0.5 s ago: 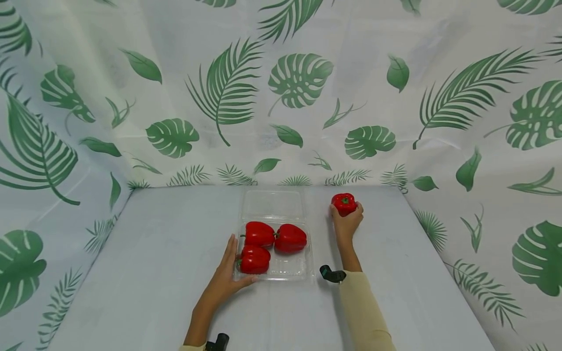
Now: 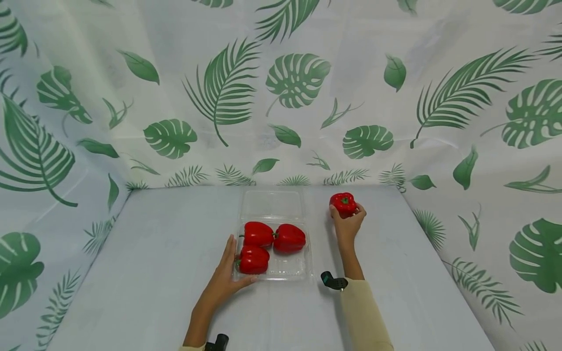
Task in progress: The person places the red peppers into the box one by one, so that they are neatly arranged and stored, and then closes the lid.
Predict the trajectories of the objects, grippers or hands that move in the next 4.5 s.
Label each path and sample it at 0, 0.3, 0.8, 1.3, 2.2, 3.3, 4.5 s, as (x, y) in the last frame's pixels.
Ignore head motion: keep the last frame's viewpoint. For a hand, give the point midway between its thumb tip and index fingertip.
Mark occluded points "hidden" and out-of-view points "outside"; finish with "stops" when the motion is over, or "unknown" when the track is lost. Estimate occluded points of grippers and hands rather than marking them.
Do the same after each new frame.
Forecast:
red bell pepper: (343, 204) (344, 204) (337, 209) (322, 216) (296, 250) (293, 259) (289, 260)
right hand: (354, 204) (354, 204) (350, 209) (335, 215) (304, 247) (297, 257) (295, 258)

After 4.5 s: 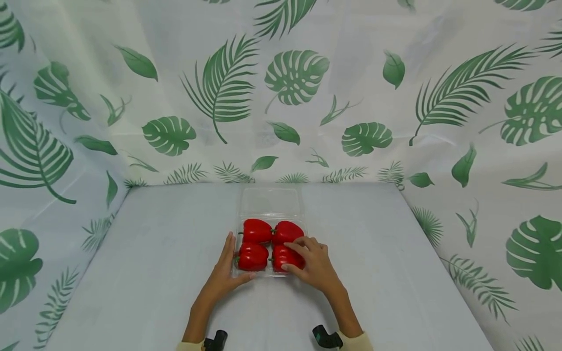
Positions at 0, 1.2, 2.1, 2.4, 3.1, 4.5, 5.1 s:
clear plastic hinged box lid: (270, 200) (270, 200) (273, 187) (274, 188) (273, 216) (273, 244) (271, 243)
left hand: (254, 252) (255, 252) (255, 252) (254, 253) (252, 253) (248, 255) (241, 252)
right hand: (294, 255) (321, 207) (316, 206) (318, 206) (324, 219) (321, 274) (320, 275)

